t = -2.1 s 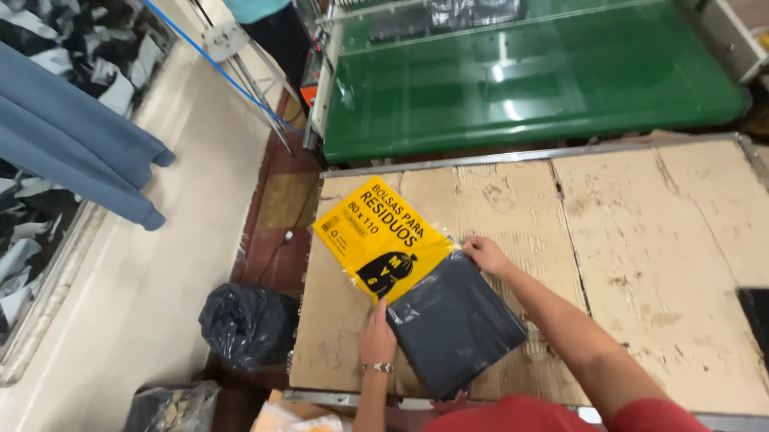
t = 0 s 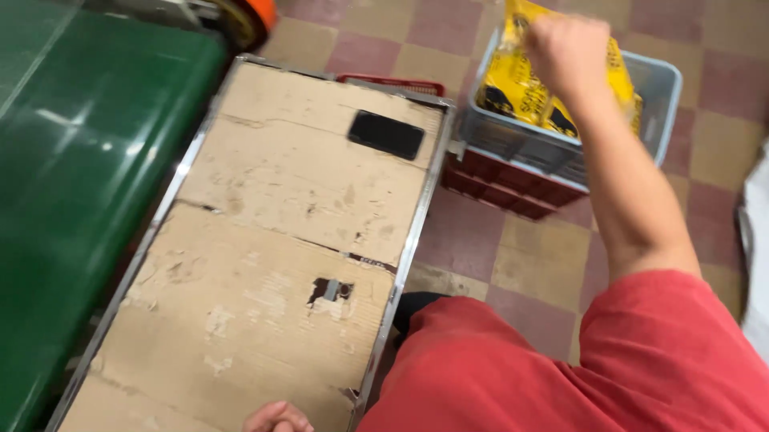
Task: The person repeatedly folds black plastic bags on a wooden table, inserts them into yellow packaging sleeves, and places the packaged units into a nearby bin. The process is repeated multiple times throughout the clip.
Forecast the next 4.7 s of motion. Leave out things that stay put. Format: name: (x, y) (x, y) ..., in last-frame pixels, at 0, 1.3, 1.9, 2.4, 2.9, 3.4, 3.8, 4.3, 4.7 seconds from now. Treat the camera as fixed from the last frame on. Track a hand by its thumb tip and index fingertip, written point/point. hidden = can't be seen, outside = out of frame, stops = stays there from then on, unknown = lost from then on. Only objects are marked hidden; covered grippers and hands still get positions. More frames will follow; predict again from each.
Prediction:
black plastic bag bundle: hidden outside outside outside outside outside outside outside (102, 393)
left hand: (285, 421)/(279, 402) (158, 346)/(170, 342) (85, 338)/(112, 312) (156, 403)/(165, 393) outside outside outside outside (231, 331)/(191, 330)
right hand: (544, 43)/(542, 51) (319, 277)/(306, 255) (324, 272)/(315, 257) (314, 261)/(299, 244) (365, 262)/(361, 261) (276, 218)/(289, 212) (319, 228)/(334, 225) (369, 226)/(381, 222) (261, 224)/(259, 199)

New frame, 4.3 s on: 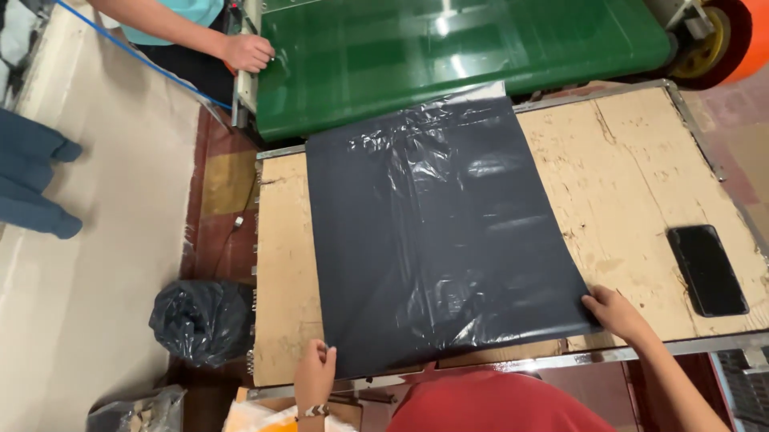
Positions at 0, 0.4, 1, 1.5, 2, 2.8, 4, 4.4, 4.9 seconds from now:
black plastic bag bundle: (439, 234) (450, 203) (454, 148) (459, 127) (465, 170) (489, 109) (497, 171) (530, 199) (606, 301)
left hand: (333, 349)/(326, 353) (435, 230)/(420, 200) (438, 202)/(433, 185) (316, 179)/(350, 176) (322, 219)/(305, 216) (328, 256)/(332, 261) (401, 251)/(376, 221) (388, 305)/(389, 297) (430, 274)/(437, 289)
right hand: (584, 297)/(596, 309) (529, 200)/(547, 184) (500, 142)/(521, 129) (522, 140)/(525, 123) (546, 175)/(541, 172) (571, 205)/(573, 204) (478, 228)/(486, 196) (428, 325)/(419, 285) (487, 338)/(479, 335)

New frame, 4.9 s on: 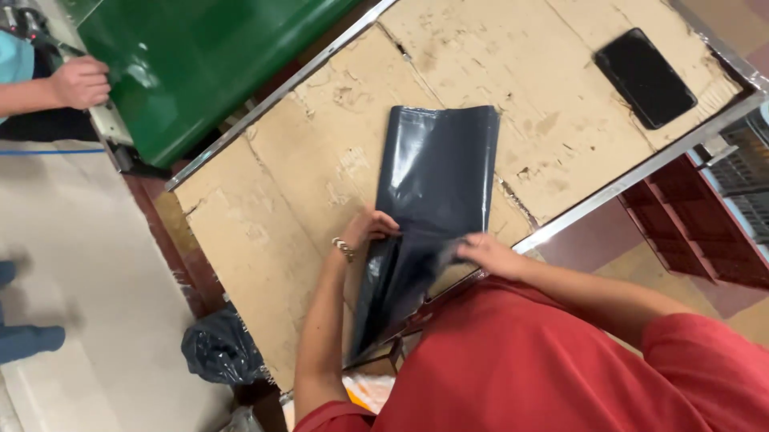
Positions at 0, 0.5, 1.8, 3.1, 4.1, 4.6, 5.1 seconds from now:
black plastic bag bundle: (427, 222) (438, 175) (395, 185) (451, 226) (445, 228) (429, 240) (397, 210)
yellow packaging sleeve: hidden hidden outside (295, 247) (277, 246) (271, 247) (258, 264)
left hand: (379, 213)/(395, 223) (385, 197)/(374, 205) (373, 401)/(370, 406) (356, 206)/(357, 206) (362, 248)/(336, 233) (329, 245)/(326, 238) (335, 279)/(313, 263)
right hand: (450, 249)/(443, 250) (484, 230)/(489, 227) (422, 167)/(424, 157) (494, 209)/(495, 206) (487, 211)/(487, 208) (468, 219)/(469, 216) (431, 189)/(433, 184)

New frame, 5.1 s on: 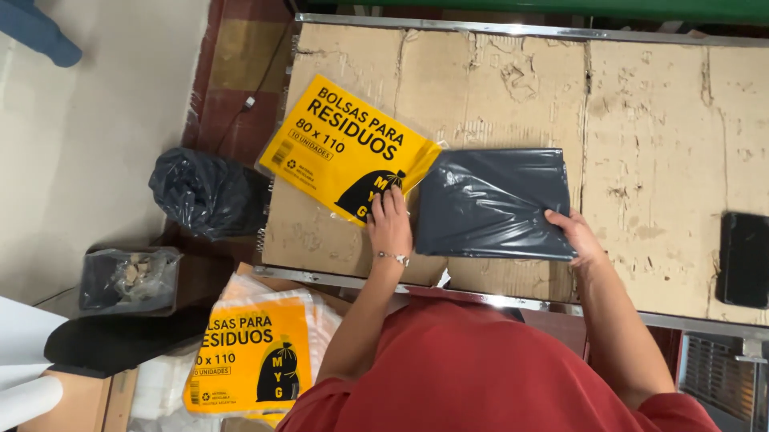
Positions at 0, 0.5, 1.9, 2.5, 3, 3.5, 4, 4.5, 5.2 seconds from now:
black plastic bag bundle: (495, 204) (461, 204) (560, 258) (543, 326) outside hidden hidden hidden hidden
yellow packaging sleeve: (348, 150) (350, 131) (531, 224) (553, 305) outside hidden hidden hidden hidden
left hand: (398, 215)/(394, 188) (364, 216)/(357, 211) (470, 279)/(469, 282) (536, 391)/(508, 394) (490, 214)/(492, 212) (428, 194)/(426, 194) (433, 197)/(424, 202) (430, 193)/(425, 200) (460, 81)/(462, 97)
right hand: (543, 211)/(543, 209) (497, 228)/(497, 221) (644, 248)/(630, 257) (579, 341)/(586, 341) outside (664, 337)/(670, 339) (573, 198)/(594, 179) stops

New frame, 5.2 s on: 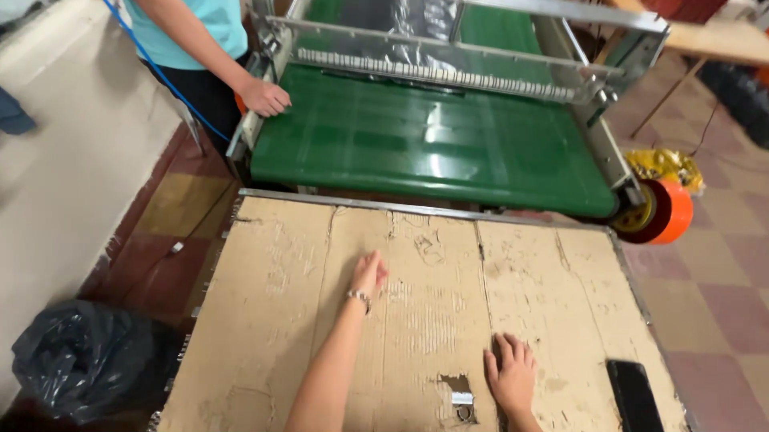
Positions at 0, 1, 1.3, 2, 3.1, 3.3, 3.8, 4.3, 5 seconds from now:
black plastic bag bundle: (402, 30) (405, 189) (401, 292) (430, 313) (431, 336) (425, 319) (424, 292) (433, 306) (419, 318)
left hand: (378, 250)/(380, 263) (349, 301)/(349, 300) unknown
right hand: (486, 352)/(497, 335) (484, 338)/(505, 316) (485, 368)/(492, 345) (522, 345)/(523, 361) (518, 398)/(527, 402) (429, 352)/(434, 329) (463, 242)/(490, 234) (492, 261)/(498, 251) (497, 280)/(491, 273)

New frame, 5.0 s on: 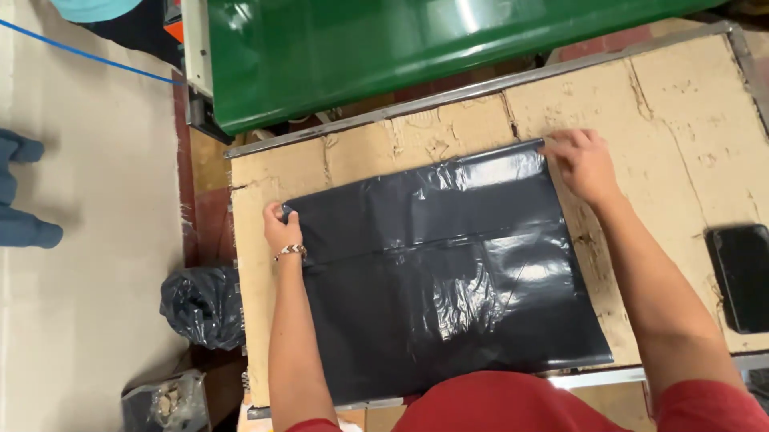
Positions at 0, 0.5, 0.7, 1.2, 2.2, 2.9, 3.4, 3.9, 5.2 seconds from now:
black plastic bag bundle: (439, 274) (444, 260) (440, 264) (444, 288) (447, 284) (471, 322) (500, 296) (504, 326) (426, 264)
left hand: (295, 212)/(277, 202) (301, 198)/(299, 193) (283, 235)/(284, 233) (377, 356)/(376, 335) (384, 338)/(361, 296) (417, 268)/(431, 297) (422, 291)/(417, 300) (493, 299)/(485, 287) outside
right hand: (552, 162)/(542, 156) (506, 139)/(515, 132) (549, 160)/(555, 156) (512, 348)/(519, 323) (503, 262)/(531, 226) (485, 368)/(477, 362) (524, 347)/(520, 342) (551, 283)/(557, 243) (458, 266)/(463, 257)

